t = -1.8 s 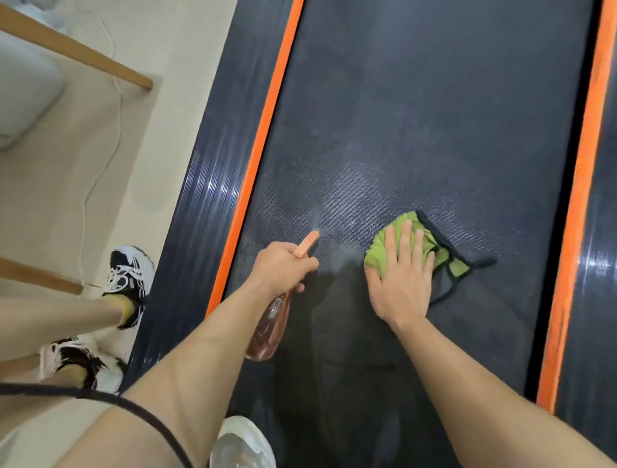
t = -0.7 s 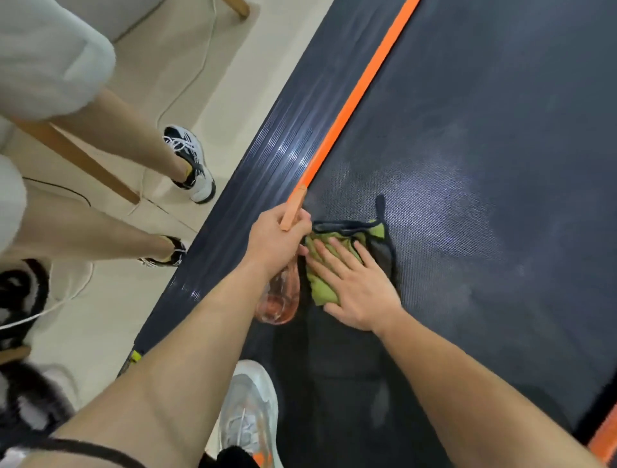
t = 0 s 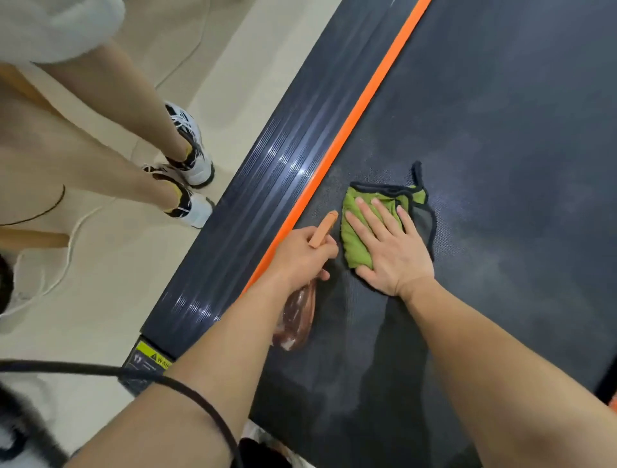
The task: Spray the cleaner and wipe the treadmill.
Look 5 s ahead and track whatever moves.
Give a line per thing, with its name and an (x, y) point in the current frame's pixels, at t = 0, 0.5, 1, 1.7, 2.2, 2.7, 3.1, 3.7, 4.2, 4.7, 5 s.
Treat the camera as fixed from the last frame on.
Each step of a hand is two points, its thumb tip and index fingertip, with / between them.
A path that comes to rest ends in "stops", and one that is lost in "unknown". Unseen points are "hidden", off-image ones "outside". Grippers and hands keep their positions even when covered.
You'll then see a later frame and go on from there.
pink spray bottle with orange nozzle: (304, 291) (289, 327) (261, 343) (239, 334) (263, 374) (359, 358) (410, 369) (399, 312) (377, 311) (343, 312) (357, 351)
green cloth with black trim: (386, 224) (412, 316) (398, 219) (369, 197) (418, 333) (423, 397) (484, 407) (521, 268) (482, 269) (414, 257) (487, 318)
left hand: (332, 250)/(332, 252) (324, 284)/(316, 294) (296, 294)/(292, 303) (269, 287)/(271, 288) (314, 341)/(313, 343) (409, 336)/(404, 341) (472, 361)/(463, 361) (448, 281)/(442, 282) (416, 278)/(411, 281) (392, 279)/(392, 272) (410, 327)/(408, 324)
right hand: (356, 263)/(353, 212) (369, 335)/(394, 294) (361, 221)/(389, 191) (326, 218)/(343, 179) (369, 340)/(399, 304) (368, 420)/(400, 375) (429, 419)/(464, 381) (463, 272)/(504, 240) (422, 290)/(451, 247) (361, 287)/(375, 243) (436, 344)/(451, 295)

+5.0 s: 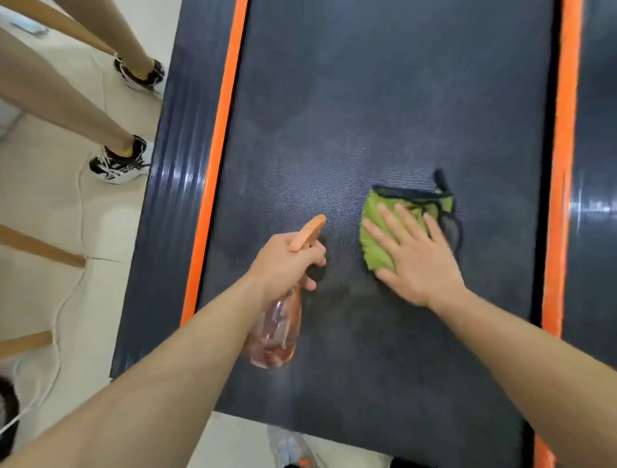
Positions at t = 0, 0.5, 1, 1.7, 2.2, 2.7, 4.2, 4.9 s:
pink spray bottle with orange nozzle: (284, 301) (407, 309) (411, 326) (386, 284) (371, 283) (355, 317) outside (315, 413)
green cloth with black trim: (407, 227) (458, 344) (461, 361) (485, 275) (472, 312) (477, 298) outside (472, 403)
left hand: (324, 259)/(324, 258) (462, 283)/(454, 286) (470, 314)/(463, 317) (435, 250)/(436, 248) (417, 249)/(419, 247) (405, 288)/(404, 286) outside (373, 387)/(374, 384)
right hand: (378, 271)/(369, 221) (414, 383)/(427, 327) (416, 387)/(431, 336) (442, 293)/(458, 250) (425, 346)/(444, 288) (424, 322)/(455, 273) outside (433, 431)/(458, 382)

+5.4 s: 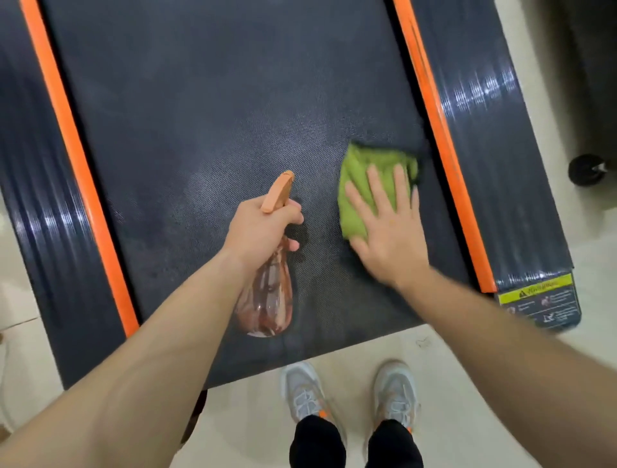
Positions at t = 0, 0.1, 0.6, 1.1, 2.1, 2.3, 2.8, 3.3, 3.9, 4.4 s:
pink spray bottle with orange nozzle: (272, 266) (271, 269) (292, 272) (294, 292) (293, 397) (298, 420) (269, 452) (205, 430) (204, 407) (222, 423)
green cloth with black trim: (376, 188) (380, 282) (418, 216) (400, 189) (383, 324) (427, 338) (402, 309) (328, 300) (276, 225) (279, 240)
left hand: (302, 217)/(301, 214) (301, 218)/(302, 217) (325, 226)/(323, 228) (329, 247)/(328, 248) (322, 344)/(319, 352) (324, 362)/(316, 373) (301, 392)/(302, 393) (233, 370)/(234, 371) (231, 352)/(232, 349) (245, 368)/(245, 368)
right hand: (352, 238)/(352, 187) (365, 328)/(356, 274) (383, 258)/(395, 211) (370, 234)/(373, 187) (389, 324)/(379, 291) (442, 337)/(423, 335) (398, 307)/(423, 268) (319, 351)/(302, 303) (257, 268)/(245, 228) (261, 281)/(251, 240)

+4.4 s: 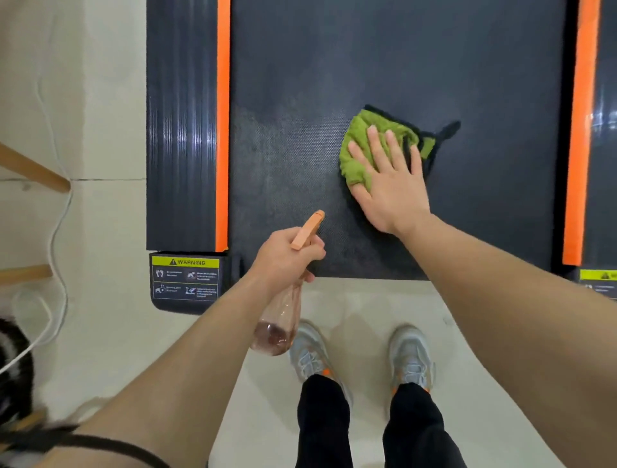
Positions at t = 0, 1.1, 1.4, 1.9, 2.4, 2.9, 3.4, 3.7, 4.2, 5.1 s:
pink spray bottle with orange nozzle: (287, 292) (399, 365) (396, 365) (332, 306) (306, 298) (277, 279) (293, 271) (272, 275) (248, 268) (220, 236)
green cloth with black trim: (386, 150) (498, 378) (514, 372) (403, 250) (413, 239) (386, 223) (411, 204) (371, 197) (319, 149) (271, 73)
left hand: (321, 253)/(322, 253) (445, 342)/(444, 345) (439, 331)/(434, 334) (367, 268)/(362, 268) (330, 256)/(332, 256) (304, 229)/(302, 226) (314, 218)/(314, 222) (286, 217)/(284, 225) (254, 210)/(259, 212) (226, 188)/(227, 188)
right hand: (354, 184)/(354, 145) (528, 377)/(505, 371) (539, 365)/(503, 364) (353, 273)/(369, 233) (367, 261)/(373, 221) (395, 202)/(385, 230) (435, 177)/(425, 201) (377, 171)/(373, 194) (318, 118)/(322, 146) (253, 112)/(249, 73)

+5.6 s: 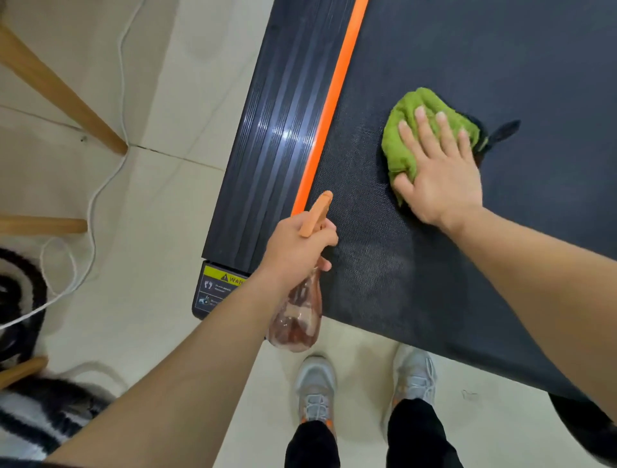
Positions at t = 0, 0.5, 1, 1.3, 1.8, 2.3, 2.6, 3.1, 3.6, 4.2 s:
pink spray bottle with orange nozzle: (304, 282) (336, 366) (329, 429) (307, 432) (288, 400) (263, 370) (227, 365) (247, 367) (298, 421) (319, 419)
green cloth with black trim: (429, 138) (448, 347) (456, 372) (447, 369) (407, 302) (375, 211) (343, 285) (343, 236) (460, 282) (460, 356)
left hand: (333, 235)/(336, 222) (381, 327)/(378, 327) (356, 375)/(353, 385) (329, 377)/(328, 383) (314, 348)/(314, 350) (294, 320)/(295, 323) (263, 306)/(261, 313) (274, 307)/(273, 310) (322, 357)/(331, 364) (338, 388)/(336, 384)
right hand: (399, 177)/(406, 129) (421, 388)/(422, 337) (454, 393)/(451, 353) (449, 386)/(452, 340) (422, 301)/(442, 265) (341, 208)/(355, 174) (327, 335)/(307, 292) (314, 283)/(310, 235) (409, 303)/(419, 258) (413, 371)/(428, 333)

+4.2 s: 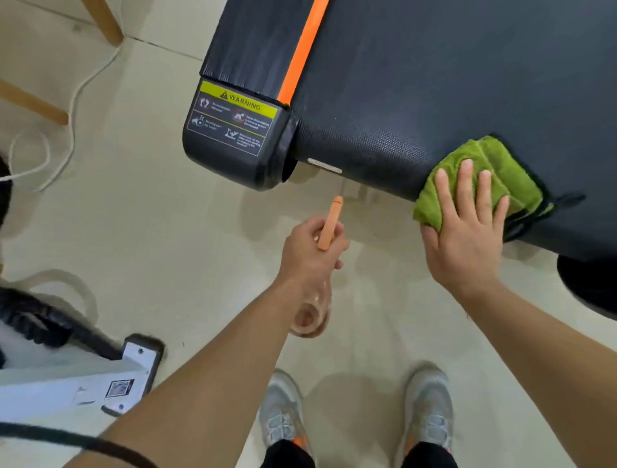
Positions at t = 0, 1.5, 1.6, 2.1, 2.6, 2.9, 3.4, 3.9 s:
pink spray bottle with orange nozzle: (318, 275) (301, 271) (296, 275) (301, 286) (363, 298) (379, 307) (477, 333) (465, 327)
green cloth with black trim: (482, 188) (388, 147) (411, 160) (354, 152) (514, 209) (469, 195) (503, 345) (599, 310)
left hand: (343, 238)/(340, 236) (319, 235)/(320, 233) (311, 241)/(314, 239) (315, 252)/(318, 250) (387, 264)/(386, 262) (398, 276)/(408, 274) (511, 311)/(517, 310) (498, 296)/(504, 298)
right hand: (427, 222)/(446, 173) (365, 199)/(343, 156) (402, 203)/(371, 174) (356, 199)/(324, 186) (518, 241)/(478, 225) (469, 239)/(436, 215) (520, 335)/(509, 326) outside

